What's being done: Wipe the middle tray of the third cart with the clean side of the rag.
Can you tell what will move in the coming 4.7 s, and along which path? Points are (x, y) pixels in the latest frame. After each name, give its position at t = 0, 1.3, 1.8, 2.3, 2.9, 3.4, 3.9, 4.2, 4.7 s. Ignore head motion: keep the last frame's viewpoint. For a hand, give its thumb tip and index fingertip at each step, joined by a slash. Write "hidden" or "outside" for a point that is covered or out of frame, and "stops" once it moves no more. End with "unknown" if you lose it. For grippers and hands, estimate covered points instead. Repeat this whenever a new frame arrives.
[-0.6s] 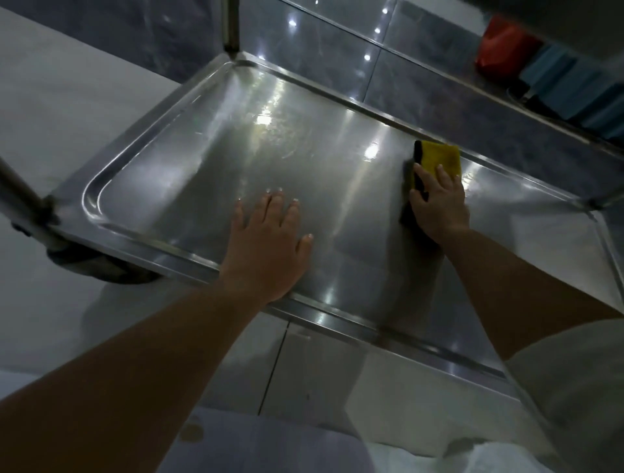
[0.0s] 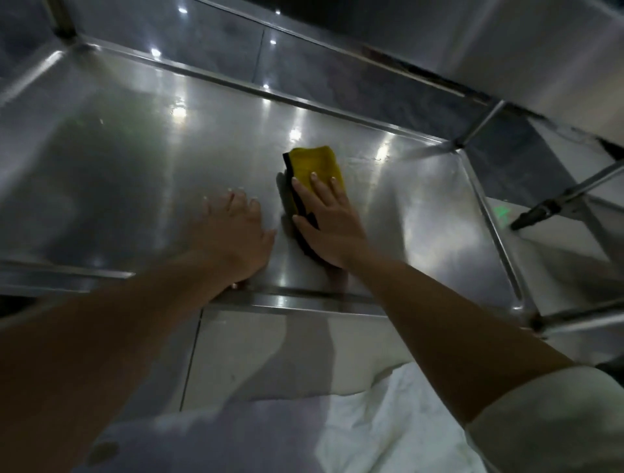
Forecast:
yellow and black rag: (312, 178) (449, 216) (446, 177) (349, 141) (485, 238) (302, 138) (302, 123) (196, 90) (149, 148)
left hand: (271, 224)/(252, 194) (322, 240)/(301, 209) (322, 242)/(304, 210) (320, 241)/(303, 210) (277, 243)/(257, 212) (189, 237)/(175, 201) (114, 224)/(101, 196) (104, 218)/(79, 192) (83, 220)/(46, 194)
right hand: (296, 215)/(297, 176) (436, 243)/(444, 215) (418, 179)/(424, 167) (348, 174)/(343, 148) (453, 248)/(467, 227) (272, 156)/(277, 134) (292, 150)/(294, 127) (169, 112)/(169, 93) (180, 199)/(154, 169)

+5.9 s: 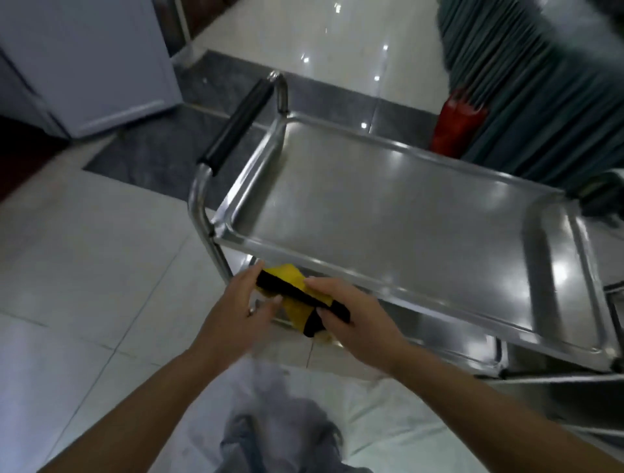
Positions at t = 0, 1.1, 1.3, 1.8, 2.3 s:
yellow and black rag: (297, 297) outside outside outside outside
left hand: (278, 295)/(264, 257) outside outside outside outside
right hand: (323, 312)/(307, 283) outside outside outside outside

